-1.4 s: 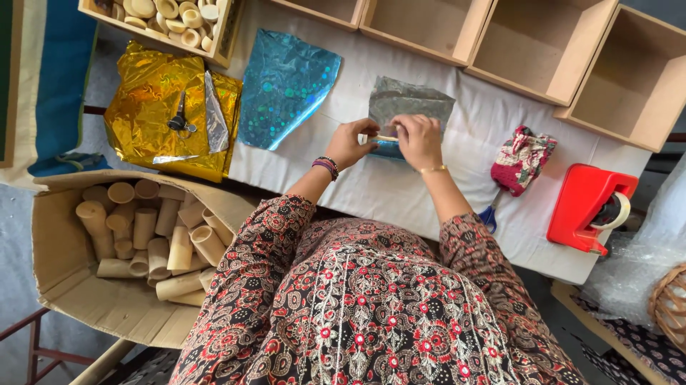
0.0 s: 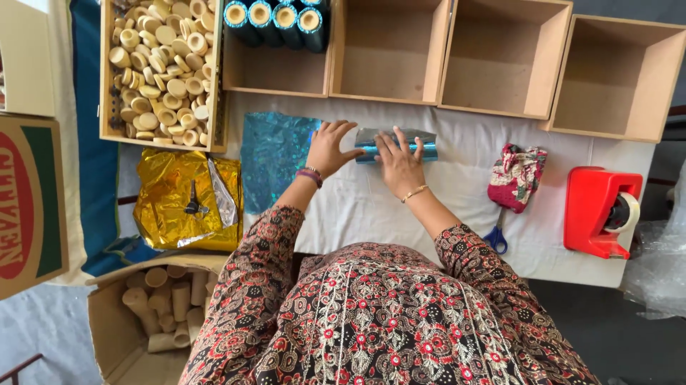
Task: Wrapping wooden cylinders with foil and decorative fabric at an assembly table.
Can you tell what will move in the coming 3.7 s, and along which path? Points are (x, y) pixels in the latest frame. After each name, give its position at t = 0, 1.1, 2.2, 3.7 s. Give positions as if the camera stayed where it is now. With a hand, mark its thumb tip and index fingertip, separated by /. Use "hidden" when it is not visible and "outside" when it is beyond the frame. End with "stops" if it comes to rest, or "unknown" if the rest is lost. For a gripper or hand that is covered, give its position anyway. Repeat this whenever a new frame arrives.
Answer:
blue foil sheet with silver backing: (397, 145) (397, 124) (405, 125) (406, 131)
left hand: (363, 154)/(355, 126) (366, 149)/(360, 128) (370, 135)/(371, 117) (371, 157)/(372, 144)
right hand: (377, 158)/(376, 137) (377, 151)/(372, 124) (385, 138)/(379, 121) (394, 161)/(385, 154)

